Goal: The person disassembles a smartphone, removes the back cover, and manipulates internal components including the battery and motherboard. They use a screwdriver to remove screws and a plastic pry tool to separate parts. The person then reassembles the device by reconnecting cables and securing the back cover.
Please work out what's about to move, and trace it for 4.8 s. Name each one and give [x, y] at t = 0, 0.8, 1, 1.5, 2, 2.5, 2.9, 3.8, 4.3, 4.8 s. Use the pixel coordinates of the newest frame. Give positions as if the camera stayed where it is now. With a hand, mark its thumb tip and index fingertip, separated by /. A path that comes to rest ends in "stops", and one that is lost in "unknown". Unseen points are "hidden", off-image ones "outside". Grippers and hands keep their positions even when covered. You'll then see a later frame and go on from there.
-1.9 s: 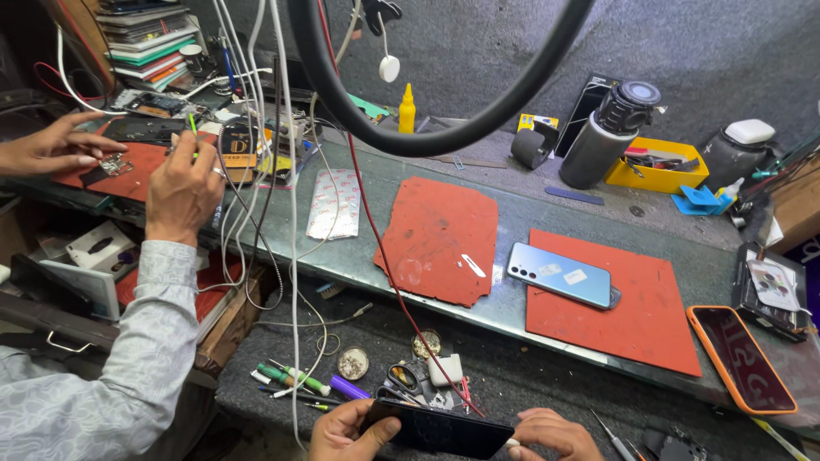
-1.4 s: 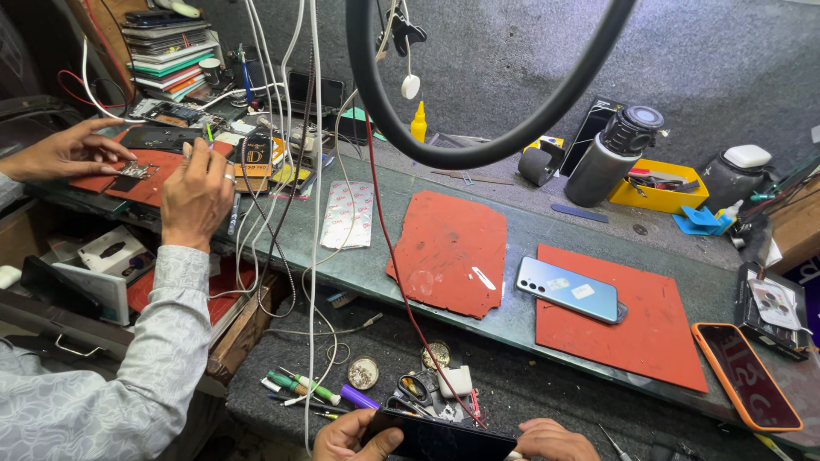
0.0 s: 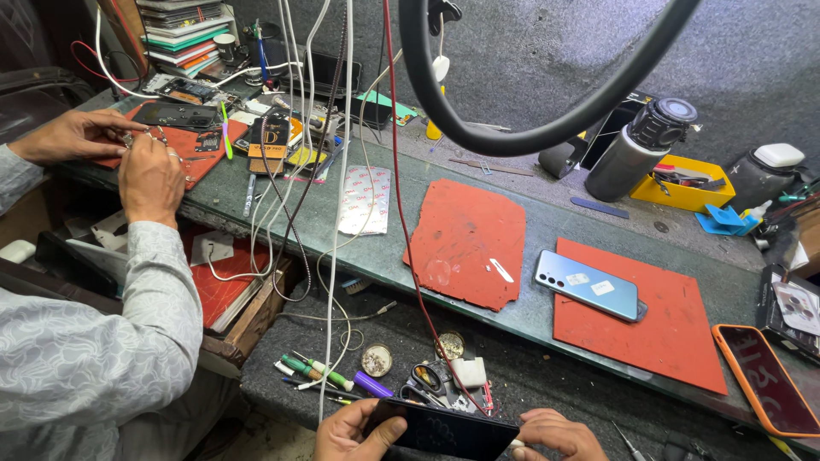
black smartphone with open back: [442, 430] [431, 424] [425, 417] [429, 424] [433, 425] [440, 428] [453, 444] [464, 456] [493, 453] outside
red charging cable: [406, 243] [398, 288] [399, 294] [393, 297] [400, 299] [367, 292] [390, 306] [392, 309] [397, 311] [404, 313]
left hand: [401, 423]/[399, 407] [390, 414]/[387, 399] [384, 417]/[379, 400] [388, 421]/[383, 399] [393, 416]/[390, 395] [413, 407]/[413, 389] [443, 442]/[433, 388] outside/[460, 442] outside/[480, 438] outside/[488, 455]
right hand: [516, 448]/[520, 445] [514, 451]/[507, 437] [532, 435]/[517, 414] [508, 450]/[508, 430] [505, 459]/[501, 420] outside/[489, 441] outside/[485, 456] outside/[498, 449] outside/[510, 448] outside/[508, 459]

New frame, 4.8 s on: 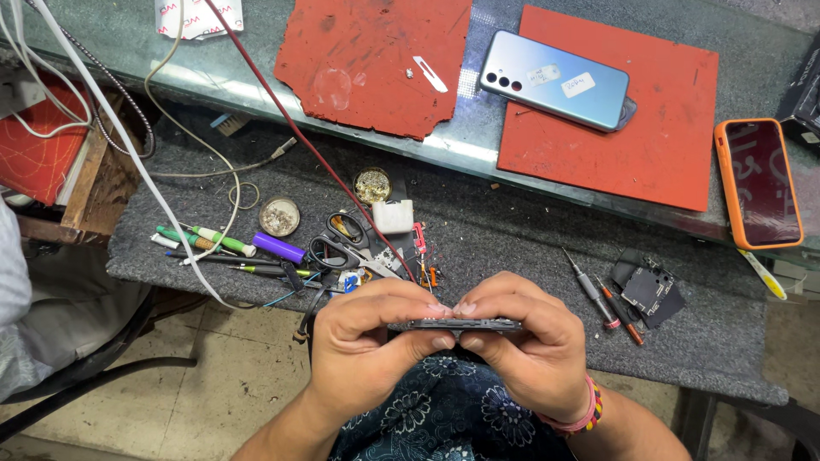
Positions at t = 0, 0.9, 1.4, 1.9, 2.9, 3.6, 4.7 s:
black smartphone with open back: [455, 325] [475, 329] [476, 329] [477, 330] [569, 280] [561, 307] [548, 275]
red charging cable: [305, 141] [302, 146] [302, 144] [303, 141] [235, 145] [245, 154] [266, 147]
left hand: [444, 341]/[440, 316] [456, 343]/[447, 321] [457, 343]/[448, 321] [459, 345]/[449, 320] [482, 336]/[469, 275] [517, 331]/[522, 299] [507, 286]/[524, 259]
right hand: [464, 338]/[467, 314] [469, 341]/[479, 318] [468, 342]/[478, 316] [471, 343]/[481, 317] [645, 290]/[627, 271] [622, 313]/[609, 298] [588, 297]/[603, 285]

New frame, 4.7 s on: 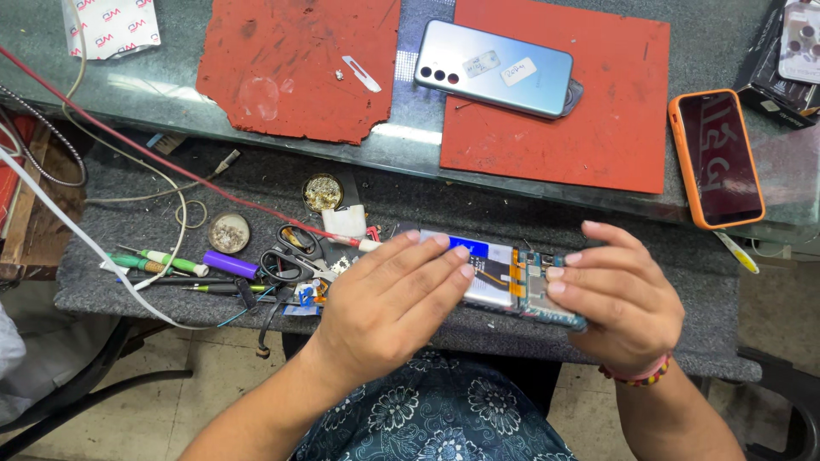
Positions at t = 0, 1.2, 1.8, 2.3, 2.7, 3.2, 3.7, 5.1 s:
black smartphone with open back: [493, 278] [442, 314] [430, 311] [432, 312] [418, 325] [410, 328] [409, 336] [388, 307]
red charging cable: [179, 170] [176, 165] [183, 182] [195, 172] [187, 184] [191, 186] [187, 186] [181, 179]
left hand: [450, 292]/[463, 265] [379, 353]/[379, 237] [392, 324]/[364, 239] [413, 337]/[407, 271] [452, 346]/[459, 324] [451, 348]/[453, 333] [452, 351]/[453, 337] [432, 335]/[434, 315]
right hand: [540, 296]/[551, 283] [509, 342]/[509, 325] [534, 293]/[518, 267] [486, 319]/[472, 314] [467, 329]/[459, 318] [477, 323]/[468, 298] [467, 323]/[460, 308] [453, 335]/[452, 321]

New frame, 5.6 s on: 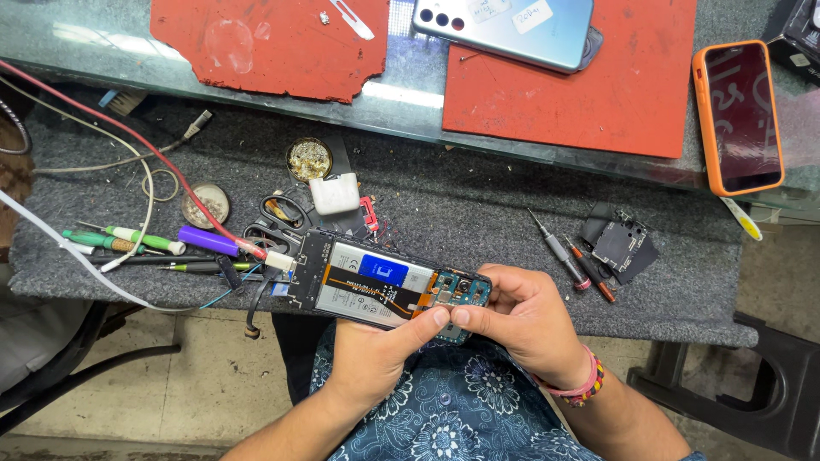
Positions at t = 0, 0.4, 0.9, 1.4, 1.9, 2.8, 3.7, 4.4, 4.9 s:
black smartphone with open back: [388, 286] [382, 294] [210, 337] [217, 346] [324, 312] [456, 231] [465, 235] [463, 234] [484, 233]
red charging cable: [141, 141] [148, 139] [140, 132] [141, 132] [141, 142] [240, 137] [238, 142] [221, 139] [180, 158]
left hand: [438, 315]/[441, 297] [431, 333]/[429, 303] [206, 342]/[215, 328] outside/[219, 370] [360, 359]/[365, 303] [499, 251]/[492, 240] [373, 217]/[384, 214] [365, 216]/[375, 217] [332, 213]/[346, 205]
right hand: [460, 316]/[463, 308] [459, 352]/[457, 322] [478, 346]/[460, 312] [466, 328]/[452, 312] [473, 306]/[465, 286] [521, 267]/[520, 231] [526, 265]/[526, 228] [528, 264]/[527, 224] [545, 264]/[542, 224]

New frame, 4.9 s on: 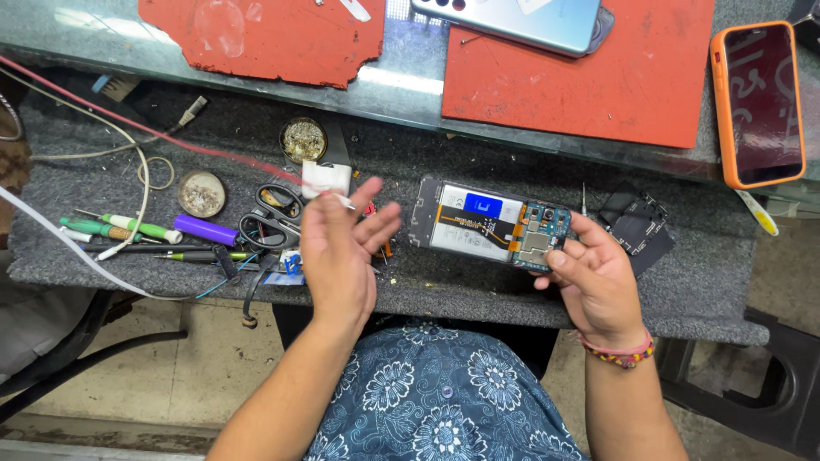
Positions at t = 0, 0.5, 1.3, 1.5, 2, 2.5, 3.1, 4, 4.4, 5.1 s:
black smartphone with open back: [491, 224] [473, 246] [465, 241] stops
red charging cable: [173, 141] [216, 117] [156, 129] [200, 135] stops
light blue phone back cover: [507, 17] [507, 17] [507, 17] [507, 17] outside outside [648, 24] stops
black motherboard cover plate: [637, 225] [637, 225] [637, 225] [637, 225] [637, 225] [637, 225] [637, 225] [639, 225] [523, 242] [506, 242]
left hand: [333, 201]/[348, 193] [405, 239]/[390, 192] [292, 247]/[221, 215] [330, 248]/[325, 227] [363, 260]/[359, 250] [369, 262]/[366, 253] [375, 259]/[372, 251] [380, 255]/[377, 249] [383, 255]/[380, 246] [477, 282]/[489, 243]
right hand: [553, 256]/[551, 215] [546, 263]/[540, 221] [526, 258]/[536, 227] [545, 244]/[552, 207] [551, 61]/outside [612, 9]/outside [663, 134]/[679, 111] [623, 257]/[649, 214] [526, 281]/[531, 234] [510, 279]/[506, 234]

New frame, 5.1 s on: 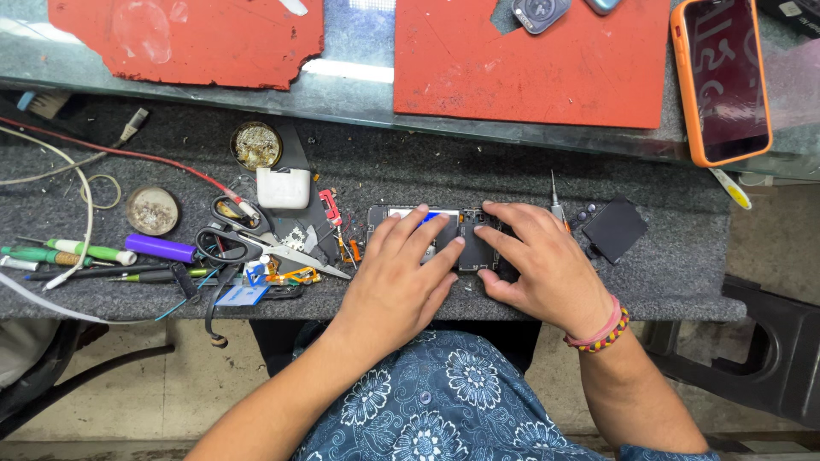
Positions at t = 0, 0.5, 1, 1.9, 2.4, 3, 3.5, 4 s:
black smartphone with open back: [438, 237] [439, 238] [449, 247] [517, 190] [469, 252] [467, 285] [452, 342] [451, 345]
black motherboard cover plate: [474, 241] [474, 241] [482, 247] [518, 199] [498, 230] [468, 277] [460, 319] [462, 319]
left hand: [451, 281]/[460, 241] [454, 281]/[466, 227] [457, 285]/[469, 234] [487, 255]/[491, 245] [440, 278]/[448, 267] [431, 290]/[444, 270] [427, 319]/[441, 289] [427, 318]/[445, 287]
right hand: [486, 275]/[478, 230] [485, 274]/[479, 227] [495, 263]/[491, 237] [511, 195]/[507, 172] unknown

